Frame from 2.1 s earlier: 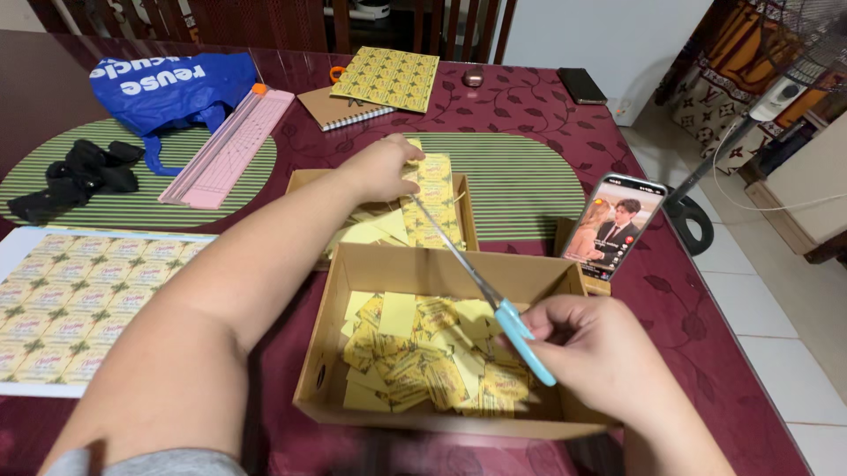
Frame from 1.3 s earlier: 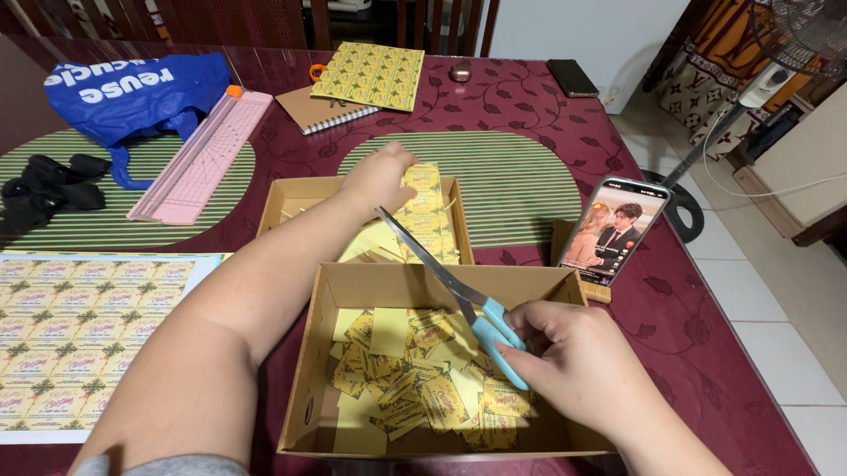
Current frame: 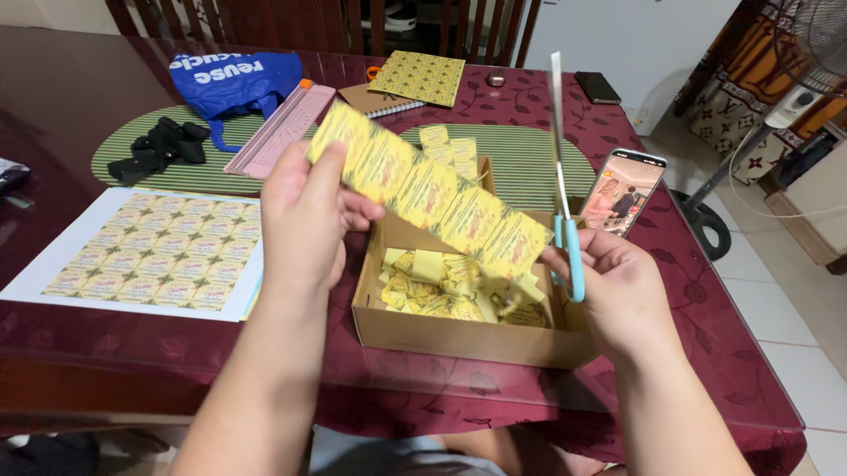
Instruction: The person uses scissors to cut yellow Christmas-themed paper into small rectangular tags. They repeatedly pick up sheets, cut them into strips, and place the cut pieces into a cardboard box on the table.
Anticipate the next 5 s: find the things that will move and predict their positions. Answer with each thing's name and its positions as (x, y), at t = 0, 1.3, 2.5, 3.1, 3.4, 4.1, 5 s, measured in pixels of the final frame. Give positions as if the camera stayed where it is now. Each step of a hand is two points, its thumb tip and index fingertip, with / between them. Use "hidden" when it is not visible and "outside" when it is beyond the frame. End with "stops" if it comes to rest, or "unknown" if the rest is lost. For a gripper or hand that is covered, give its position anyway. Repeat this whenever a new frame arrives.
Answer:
scissors with light blue handles: (564, 209) (610, 225) (599, 229) (557, 305) (538, 286) (517, 322) (512, 312)
yellow strip of Christmas tags: (429, 194) (453, 253) (461, 288) (384, 256) (374, 230) (420, 252) (429, 252)
left hand: (337, 146)/(346, 148) (372, 223)/(375, 219) (448, 296)/(442, 280) (407, 255)/(422, 281) (405, 241)/(428, 292) (448, 261)/(466, 266) (457, 265)/(479, 279)
right hand: (552, 255)/(551, 244) (555, 276)/(560, 252) (552, 294)/(556, 269) (545, 367)/(533, 358) (524, 344)/(519, 342) (538, 375)/(510, 384) (546, 364)/(505, 375)

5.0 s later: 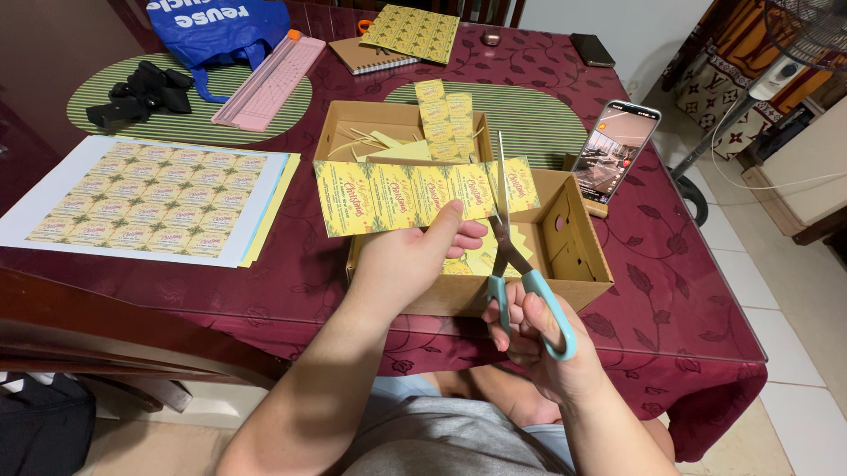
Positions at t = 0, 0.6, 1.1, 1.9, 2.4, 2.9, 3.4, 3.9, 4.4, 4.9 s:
scissors with light blue handles: (506, 251) (504, 252) (505, 252) (503, 255) (501, 255) (502, 255) (504, 257) (503, 259) (533, 172) (532, 201)
yellow strip of Christmas tags: (426, 193) (424, 196) (425, 196) (423, 196) (423, 194) (423, 194) (424, 193) (403, 195) (412, 201) (410, 203)
left hand: (454, 205)/(473, 222) (453, 207)/(472, 221) (454, 207)/(472, 221) (455, 209)/(472, 222) (453, 208)/(472, 224) (453, 208)/(470, 222) (454, 209)/(471, 227) (454, 209)/(470, 225) (468, 216)/(479, 248) (432, 204)/(442, 237)
right hand: (536, 296)/(496, 312) (534, 297)/(495, 313) (535, 298)/(495, 314) (515, 303)/(495, 320) (511, 303)/(497, 326) (509, 306)/(498, 327) (510, 307)/(503, 328) (507, 307)/(500, 328) (523, 217)/(530, 238) (527, 253)/(515, 264)

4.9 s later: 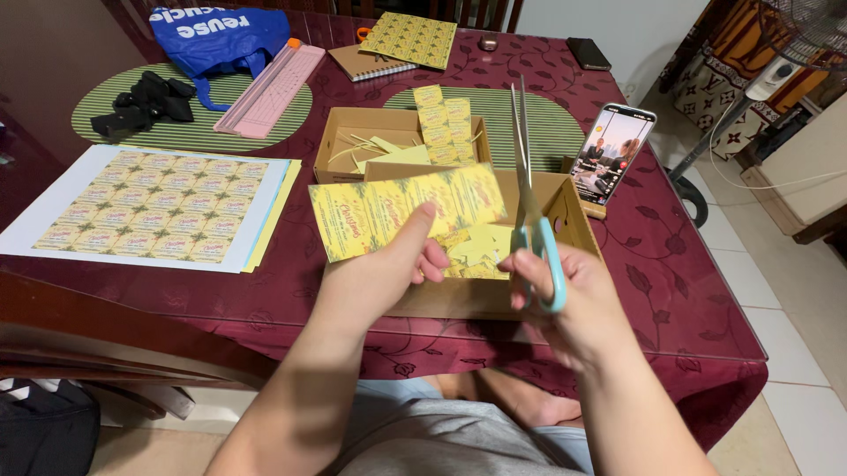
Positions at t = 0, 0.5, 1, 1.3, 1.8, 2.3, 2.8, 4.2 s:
scissors with light blue handles: (528, 206) (492, 268) (489, 266) (488, 264) (489, 268) (488, 270) (487, 270) (536, 200)
yellow strip of Christmas tags: (408, 209) (410, 196) (426, 211) (426, 211) (427, 212) (425, 213) (425, 213) (434, 223)
left hand: (429, 210)/(439, 242) (431, 196)/(439, 214) (445, 210)/(454, 237) (445, 210)/(454, 237) (445, 213)/(453, 236) (446, 211)/(453, 236) (444, 212)/(454, 236) (434, 226)/(438, 246)
right hand: (524, 257)/(512, 269) (520, 341)/(485, 337) (524, 335)/(485, 333) (526, 335)/(484, 333) (517, 327)/(490, 335) (505, 321)/(492, 339) (499, 321)/(491, 339) (517, 253)/(513, 267)

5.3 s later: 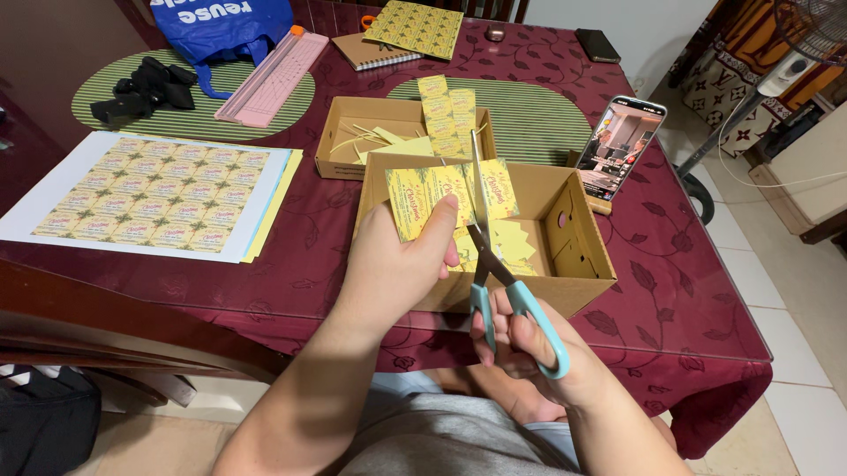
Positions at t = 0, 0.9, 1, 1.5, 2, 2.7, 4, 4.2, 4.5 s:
scissors with light blue handles: (487, 259) (485, 257) (486, 256) (484, 257) (481, 259) (480, 261) (526, 190) (532, 178) (545, 179)
yellow strip of Christmas tags: (451, 197) (450, 195) (450, 196) (450, 197) (447, 197) (446, 198) (445, 209) (453, 217) (459, 218)
left hand: (453, 199)/(460, 225) (450, 199)/(459, 227) (450, 200)/(459, 228) (449, 199)/(458, 227) (449, 200)/(456, 224) (446, 199)/(456, 223) (472, 215)/(476, 230) (479, 225)/(481, 239) (437, 216)/(448, 235)
right hand: (525, 326)/(481, 329) (526, 324)/(480, 328) (526, 325)/(480, 329) (521, 323)/(484, 331) (509, 319)/(486, 331) (496, 315)/(484, 335) (517, 248)/(511, 263) (507, 237)/(516, 251) (516, 239)/(526, 250)

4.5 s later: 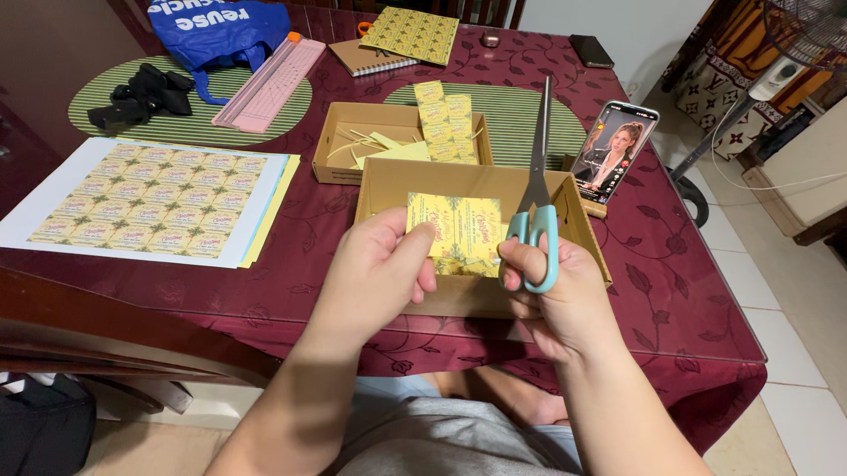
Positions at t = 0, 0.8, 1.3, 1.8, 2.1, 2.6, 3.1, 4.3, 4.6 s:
scissors with light blue handles: (537, 188) (471, 272) (479, 268) (478, 268) (476, 267) (477, 270) (475, 271) (477, 267) (496, 255)
yellow strip of Christmas tags: (454, 226) (450, 190) (462, 201) (462, 202) (459, 202) (460, 201) (460, 202) (434, 201) (442, 208)
left hand: (432, 224)/(443, 243) (432, 200)/(438, 220) (444, 209)/(447, 235) (443, 209)/(449, 233) (442, 209)/(450, 232) (444, 209)/(452, 227) (442, 208)/(450, 231) (440, 208)/(443, 233) (447, 216)/(420, 223)
right hand: (510, 246)/(520, 258) (509, 348)/(463, 342) (520, 342)/(465, 336) (516, 342)/(464, 335) (511, 337)/(465, 338) (498, 332)/(471, 341) (492, 330)/(470, 343) (485, 317)/(481, 345) (515, 293)/(494, 330)

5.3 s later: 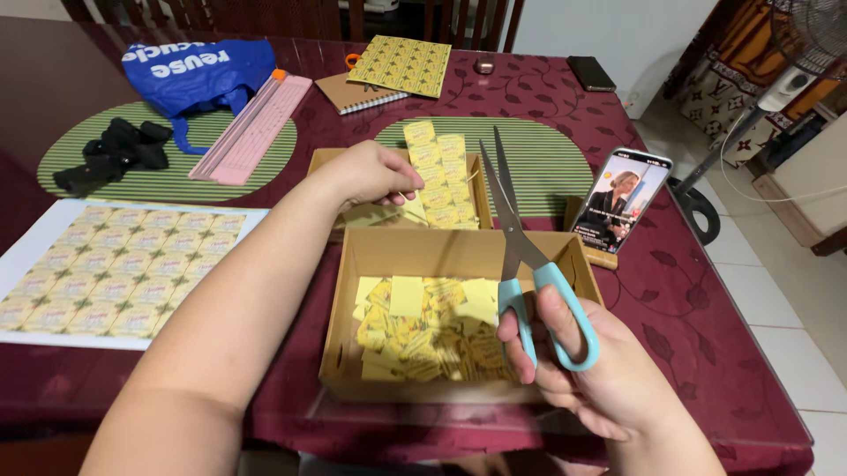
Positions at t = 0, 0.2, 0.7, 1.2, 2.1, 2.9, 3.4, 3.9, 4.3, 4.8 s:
scissors with light blue handles: (517, 243) (511, 224) (515, 236) (526, 224) (640, 265) (493, 410) (501, 404) (504, 401) stops
yellow strip of Christmas tags: (430, 172) (431, 168) (433, 172) (434, 111) (404, 311) (343, 333) (384, 345) (392, 360) stops
left hand: (415, 186)/(418, 187) (415, 169)/(418, 166) (426, 167)/(422, 160) (420, 116)/(375, 73) (427, 311)/(433, 324) (409, 302)/(426, 328) (445, 330)/(460, 358) (459, 348)/(472, 352) (460, 347)/(470, 366) (459, 347)/(471, 364)
right hand: (556, 284)/(509, 331) (535, 269)/(502, 317) (533, 285)/(497, 312) (543, 278)/(505, 305) (539, 333)/(559, 315) outside outside/(477, 470) outside/(476, 466) outside/(475, 466) outside/(475, 463)

